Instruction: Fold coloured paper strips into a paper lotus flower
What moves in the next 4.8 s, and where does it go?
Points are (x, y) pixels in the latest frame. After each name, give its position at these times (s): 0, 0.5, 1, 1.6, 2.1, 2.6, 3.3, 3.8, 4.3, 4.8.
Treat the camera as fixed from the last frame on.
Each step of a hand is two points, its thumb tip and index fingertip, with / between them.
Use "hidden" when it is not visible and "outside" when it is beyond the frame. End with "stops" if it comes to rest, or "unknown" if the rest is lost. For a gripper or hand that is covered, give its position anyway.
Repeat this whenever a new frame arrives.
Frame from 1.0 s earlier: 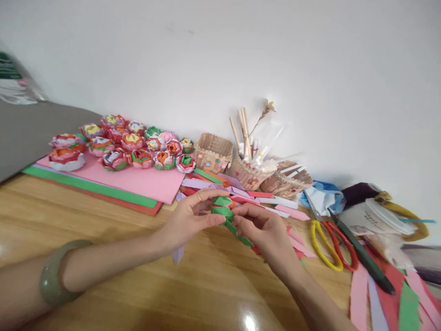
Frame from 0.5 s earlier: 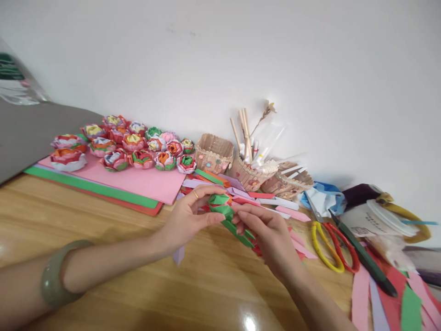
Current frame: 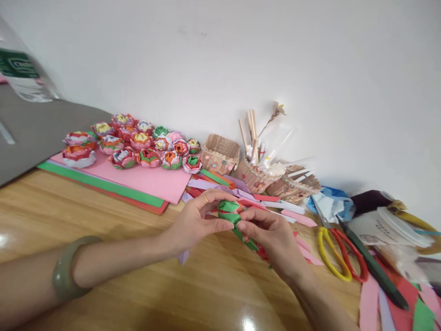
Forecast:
green, pink and orange paper lotus flower: (230, 212) (231, 214) (233, 217) (234, 217) (232, 216) (236, 218) (230, 208) (225, 202) (229, 205) (235, 209)
left hand: (235, 226)/(235, 203) (236, 227)/(237, 203) (238, 230)/(240, 208) (238, 222)/(240, 207) (240, 224)/(240, 208) (238, 226)/(242, 214) (231, 214)/(226, 199) (227, 209)/(222, 196) (228, 204)/(226, 187) (225, 200)/(235, 196)
right hand: (235, 221)/(236, 224) (239, 221)/(239, 233) (235, 229)/(240, 235) (236, 229)/(240, 234) (232, 231)/(235, 231) (226, 237)/(242, 239) (249, 208)/(240, 204) (246, 224)/(239, 205) (238, 219)/(240, 209) (239, 224)/(239, 212)

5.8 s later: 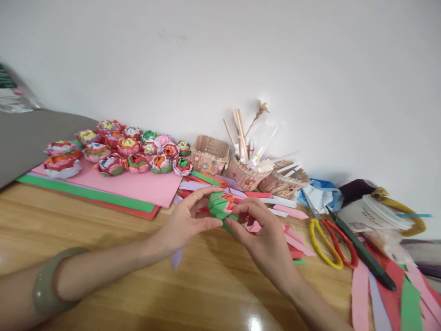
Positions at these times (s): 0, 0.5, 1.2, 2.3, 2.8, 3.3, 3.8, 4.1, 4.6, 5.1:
green, pink and orange paper lotus flower: (222, 205) (221, 205) (222, 209) (221, 213) (220, 213) (219, 212) (219, 212) (221, 215) (221, 213) (223, 217)
left hand: (225, 220)/(222, 191) (225, 221)/(222, 191) (226, 221)/(225, 196) (228, 229)/(222, 202) (228, 225)/(222, 201) (227, 224)/(217, 201) (228, 225)/(219, 201) (230, 231)/(221, 205) (229, 226)/(220, 203) (230, 235)/(224, 207)
right hand: (230, 216)/(230, 217) (227, 217)/(227, 216) (234, 218)/(226, 221) (228, 222)/(232, 231) (233, 218)/(230, 229) (234, 220)/(224, 221) (226, 221)/(226, 224) (227, 223)/(231, 233) (231, 219)/(231, 232) (227, 228)/(232, 236)

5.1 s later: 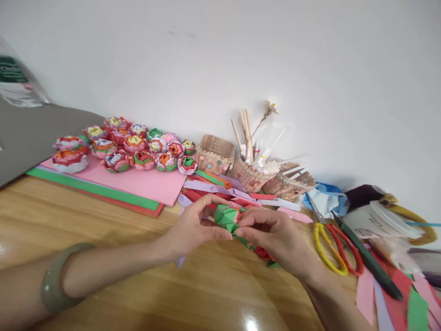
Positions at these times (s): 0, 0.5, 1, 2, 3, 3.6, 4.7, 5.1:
green, pink and orange paper lotus flower: (228, 218) (226, 214) (228, 221) (227, 215) (230, 218) (228, 215) (231, 208) (229, 211)
left hand: (236, 236)/(229, 208) (234, 229)/(224, 203) (237, 242)/(228, 210) (234, 229)/(223, 204) (236, 235)/(228, 208) (234, 229)/(225, 207) (221, 203)/(228, 200) (221, 200)/(232, 190)
right hand: (232, 229)/(237, 237) (236, 225)/(231, 231) (229, 238)/(240, 244) (232, 226)/(240, 234) (230, 233)/(243, 237) (232, 226)/(234, 237) (248, 215)/(240, 197) (245, 218)/(237, 204)

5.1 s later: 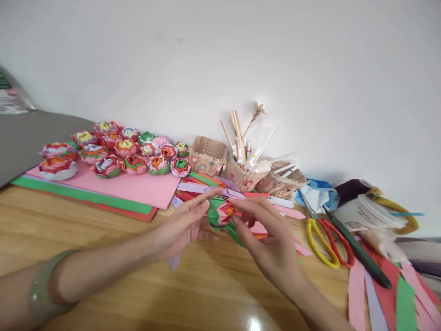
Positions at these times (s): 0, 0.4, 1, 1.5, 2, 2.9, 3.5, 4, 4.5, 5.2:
left hand: (212, 200)/(224, 191) (218, 216)/(219, 190) (221, 222)/(220, 191) (223, 222)/(219, 193) (224, 225)/(220, 196) (225, 230)/(224, 198) (225, 227)/(222, 201) (225, 227)/(219, 202) (221, 221)/(212, 195) (227, 235)/(221, 205)
right hand: (236, 217)/(228, 204) (235, 214)/(228, 214) (232, 216)/(230, 216) (228, 218)/(224, 218) (228, 219)/(228, 223) (223, 227)/(225, 232) (229, 224)/(223, 228) (232, 222)/(224, 224) (228, 218)/(215, 213) (224, 227)/(227, 237)

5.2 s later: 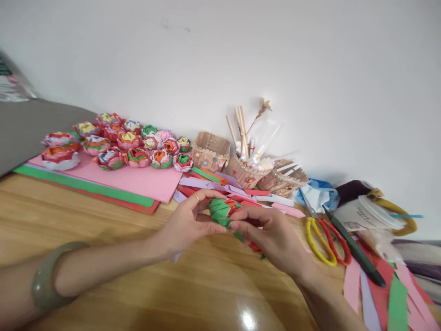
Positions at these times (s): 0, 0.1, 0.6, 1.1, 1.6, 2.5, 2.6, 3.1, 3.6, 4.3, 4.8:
green, pink and orange paper lotus flower: (223, 211) (224, 213) (224, 212) (223, 214) (221, 211) (222, 216) (222, 217) (224, 212) (222, 210) (220, 205) (216, 198)
left hand: (230, 230)/(224, 200) (230, 233)/(224, 201) (230, 233)/(224, 200) (232, 236)/(225, 204) (231, 230)/(223, 201) (232, 239)/(226, 205) (233, 240)/(227, 206) (229, 218)/(229, 200) (225, 216)/(223, 195) (221, 204)/(222, 195) (217, 200)/(219, 194)
right hand: (227, 222)/(230, 232) (224, 224)/(231, 234) (231, 221)/(227, 233) (223, 228)/(233, 232) (229, 215)/(233, 228) (223, 232)/(232, 237) (222, 235)/(233, 238) (222, 229)/(230, 235) (228, 224)/(228, 233) (233, 215)/(225, 216) (233, 221)/(221, 212)

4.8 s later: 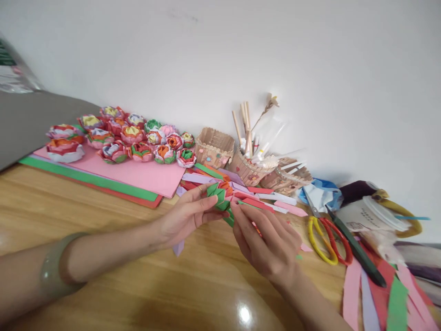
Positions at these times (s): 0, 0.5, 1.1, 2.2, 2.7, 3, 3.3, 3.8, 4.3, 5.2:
green, pink and orange paper lotus flower: (220, 194) (221, 195) (225, 198) (226, 203) (224, 199) stops
left hand: (221, 197)/(223, 191) (218, 194)/(222, 192) (223, 204)/(227, 179) (226, 206)/(229, 187) (222, 202)/(227, 184) (225, 206)/(224, 185) (229, 214)/(224, 183) (230, 216)/(226, 183) (230, 216)/(227, 183) (229, 213)/(224, 185)
right hand: (236, 217)/(225, 208) (247, 225)/(229, 218) (234, 214)/(237, 217) (232, 210)/(238, 220) (251, 200)/(249, 212) (247, 206)/(241, 208) (237, 209)/(235, 212) (236, 211)/(234, 214) (233, 211)/(233, 217) (237, 212)/(232, 221)

